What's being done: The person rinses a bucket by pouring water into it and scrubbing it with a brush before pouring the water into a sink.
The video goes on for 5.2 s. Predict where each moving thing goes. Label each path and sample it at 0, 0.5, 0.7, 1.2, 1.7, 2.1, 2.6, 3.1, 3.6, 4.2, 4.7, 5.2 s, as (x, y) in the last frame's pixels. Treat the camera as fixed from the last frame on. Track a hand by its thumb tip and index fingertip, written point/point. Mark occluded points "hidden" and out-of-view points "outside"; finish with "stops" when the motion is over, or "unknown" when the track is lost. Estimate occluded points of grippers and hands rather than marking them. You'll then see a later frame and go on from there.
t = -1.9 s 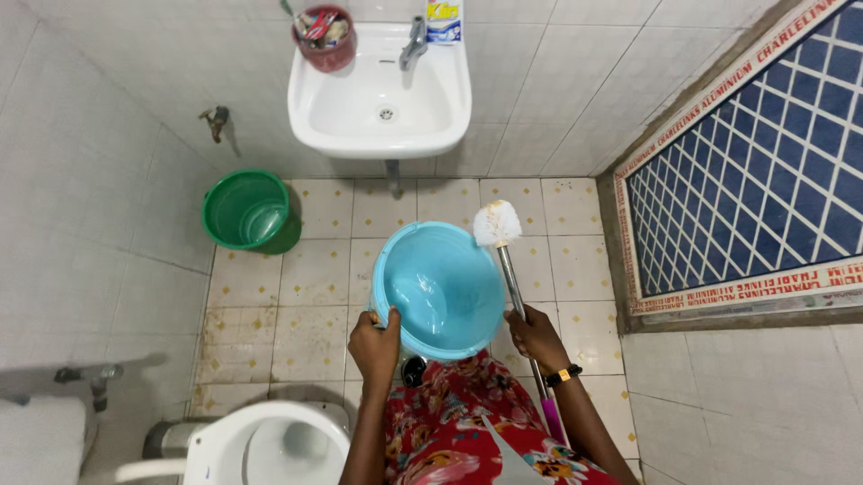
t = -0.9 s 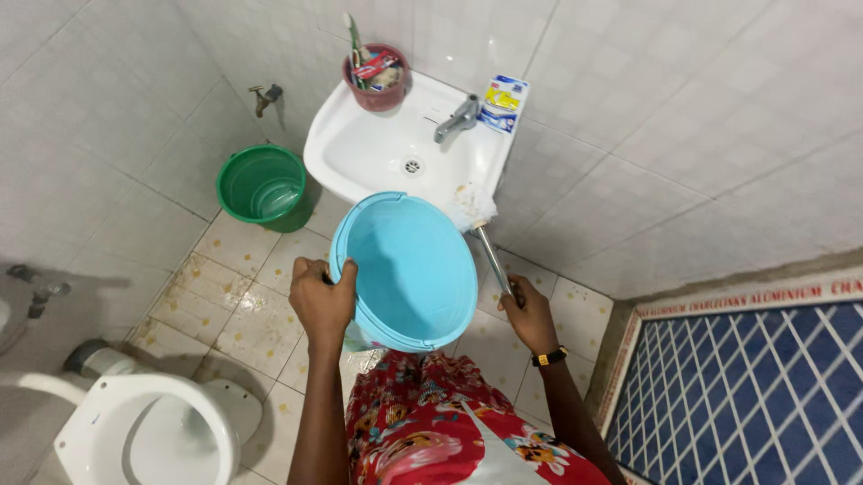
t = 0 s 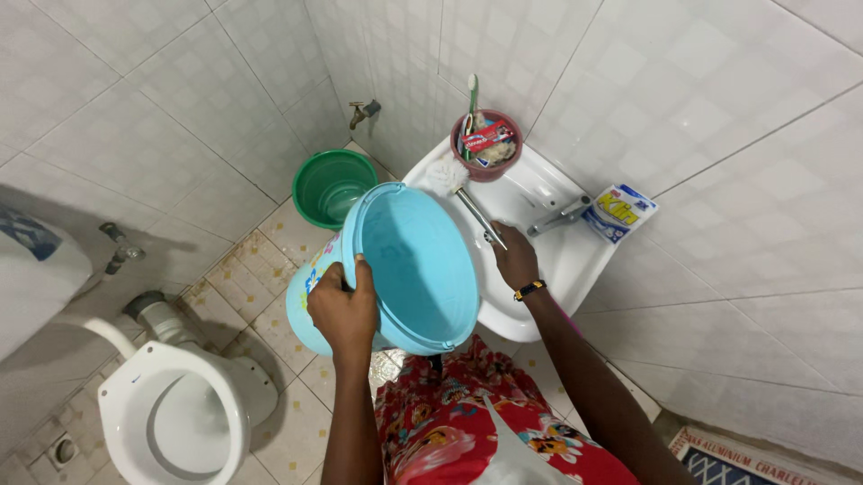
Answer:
light blue floral bucket: (394, 272) (418, 274) (426, 273) (434, 275) (436, 260) (432, 247) (429, 249) (430, 247) (438, 238) stops
toilet brush with pink grip: (502, 245) (517, 238) (520, 239) (570, 273) (533, 294) (539, 288) (533, 292) (564, 273) (569, 272) (564, 266) (570, 271) (572, 277)
left hand: (359, 258)/(351, 294) (377, 265)/(370, 306) (389, 261)/(378, 302) (402, 261)/(391, 299) (438, 238)/(421, 267) (463, 218)/(446, 243) (486, 206)/(468, 229) (497, 196)/(478, 217) (509, 187)/(497, 203) (516, 189)/(506, 204) (521, 194)/(510, 205) (524, 196)/(512, 209)
right hand: (494, 245)/(494, 223) (506, 237)/(499, 220) (504, 244)/(501, 221) (519, 268)/(518, 250) (533, 297)/(531, 273) (540, 293)/(535, 281) (535, 307)/(528, 281) (570, 305)/(563, 267) (578, 308)/(572, 272) (571, 297)/(564, 261) (578, 301)/(571, 267) (579, 308)/(572, 272)

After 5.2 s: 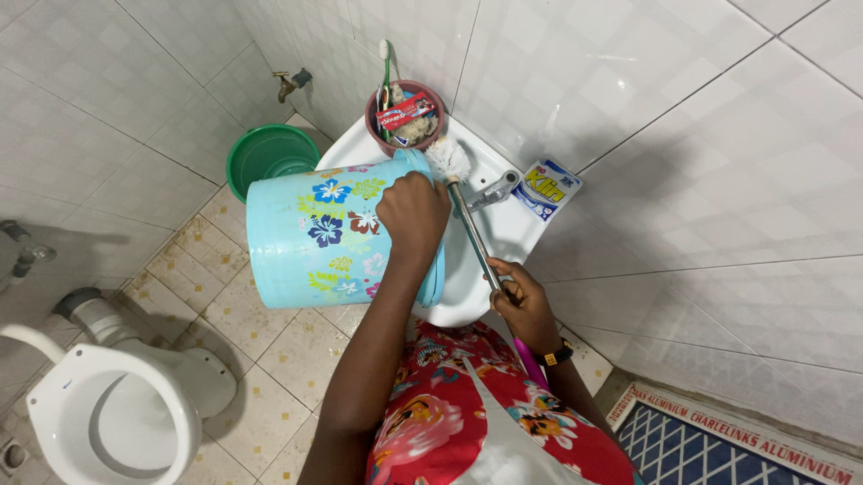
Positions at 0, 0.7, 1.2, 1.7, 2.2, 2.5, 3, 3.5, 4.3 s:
light blue floral bucket: (347, 232) (313, 251) (324, 264) (326, 280) (324, 284) (327, 311) (332, 377) (258, 471) outside
toilet brush with pink grip: (487, 265) (479, 270) (457, 260) (449, 271) (446, 276) (446, 276) (446, 276) (446, 276) hidden
left hand: (434, 181)/(422, 195) (374, 204)/(351, 222) (253, 276)/(260, 317) (253, 299)/(258, 338) (239, 330)/(248, 365) (252, 370)/(267, 399) (299, 450)/(276, 457) outside outside
right hand: (495, 297)/(488, 260) (488, 299)/(477, 261) (458, 272)/(445, 251) (451, 275)/(441, 250) (435, 253)/(424, 245) (413, 277)/(401, 260) (401, 309)/(388, 301) (341, 396)/(334, 379) outside

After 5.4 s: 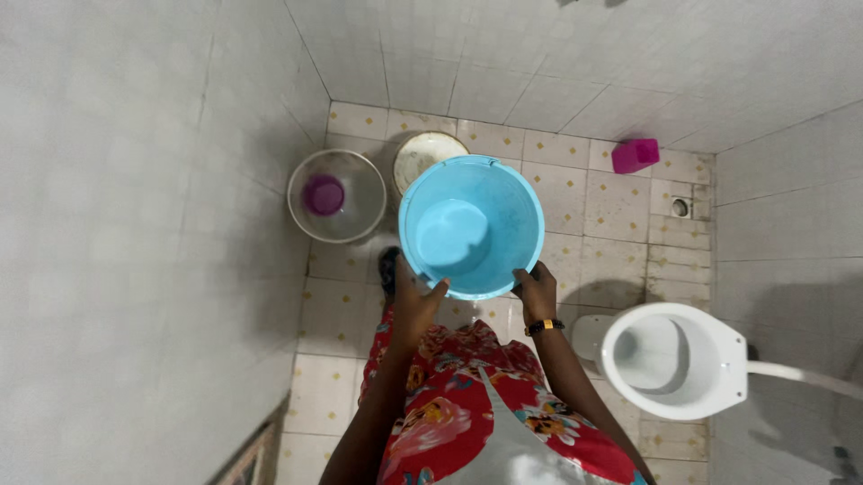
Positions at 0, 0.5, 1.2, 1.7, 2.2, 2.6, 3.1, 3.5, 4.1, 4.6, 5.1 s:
light blue floral bucket: (471, 228) (444, 166) (437, 149) (447, 154) stops
purple plastic scoop bowl: (322, 194) (322, 194) (322, 194) (322, 194) (322, 194) (322, 194) (335, 207) (349, 181) (345, 213) (344, 204) (384, 160)
left hand: (449, 278)/(405, 248) (404, 208)/(398, 199) (415, 192)/(414, 194) (405, 182)/(410, 190) (343, 212)/(349, 212) (316, 239)/(323, 241) (321, 234)/(318, 240) (334, 235)/(331, 239) (321, 229)/(324, 233) (316, 235)/(316, 237) (341, 216)/(352, 219)
right hand: (519, 271)/(520, 260) (471, 203)/(472, 202) (463, 184)/(468, 180) (484, 196)/(479, 195) (408, 196)/(402, 198) (361, 199)/(361, 203) (352, 218)/(360, 224) (361, 201)/(362, 195) (364, 218)/(366, 213) (373, 214)/(375, 212) (417, 184)/(418, 185)

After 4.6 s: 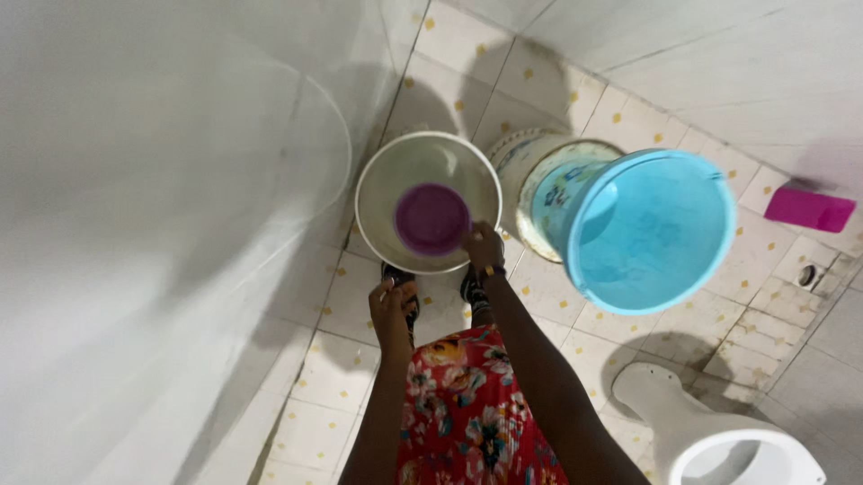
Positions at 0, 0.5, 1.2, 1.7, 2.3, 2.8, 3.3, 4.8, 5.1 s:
purple plastic scoop bowl: (433, 220) (572, 279) (620, 219) (597, 204) (615, 212) (666, 216) (631, 272) (428, 209) (427, 217)
left hand: (396, 288)/(392, 282) (454, 308)/(464, 304) (593, 278)/(588, 277) (577, 281)/(562, 262) (573, 280)/(559, 265) (557, 291)/(551, 279) (520, 314)/(517, 305) (399, 281)/(404, 280) (401, 294)/(406, 292)
right hand: (466, 237)/(469, 235) (601, 313)/(602, 316) (626, 246)/(627, 251) (606, 228)/(611, 234) (604, 237)/(616, 239) (632, 250)/(641, 237) (645, 319)/(634, 317) (435, 232)/(435, 227) (449, 223)/(456, 223)

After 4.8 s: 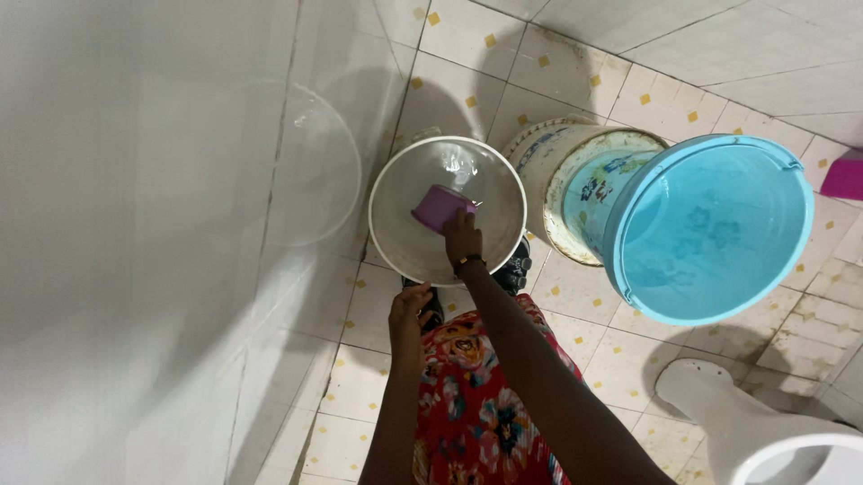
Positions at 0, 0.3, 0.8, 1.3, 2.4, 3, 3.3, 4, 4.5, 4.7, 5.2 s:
purple plastic scoop bowl: (442, 209) (441, 216) (512, 254) (683, 224) (616, 239) (462, 240) (441, 200) stops
left hand: (416, 292)/(422, 290) (420, 306)/(425, 303) (472, 332)/(480, 335) (597, 317)/(595, 309) (534, 332)/(541, 322) (427, 361)/(432, 349) (416, 366)/(426, 353) (563, 467)/(589, 469) outside outside outside
right hand: (451, 232)/(451, 227) (466, 223)/(474, 221) (579, 310)/(573, 303) (746, 291)/(761, 282) (692, 332)/(687, 309) (475, 286)/(483, 286) (484, 299)/(491, 296) outside outside outside outside

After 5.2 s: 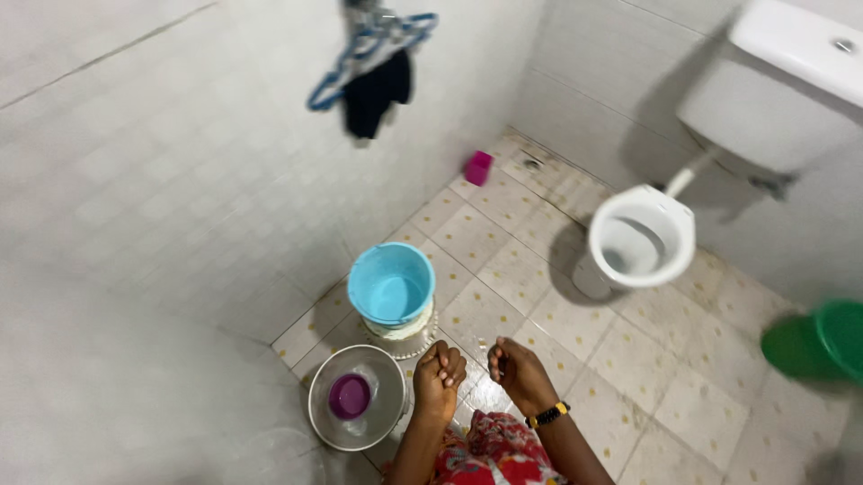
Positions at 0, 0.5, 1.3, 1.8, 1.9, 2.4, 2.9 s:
left hand: (449, 360)/(442, 365) (597, 396)/(586, 399) outside outside outside outside outside
right hand: (501, 339)/(500, 355) (675, 411)/(668, 427) outside outside outside outside outside

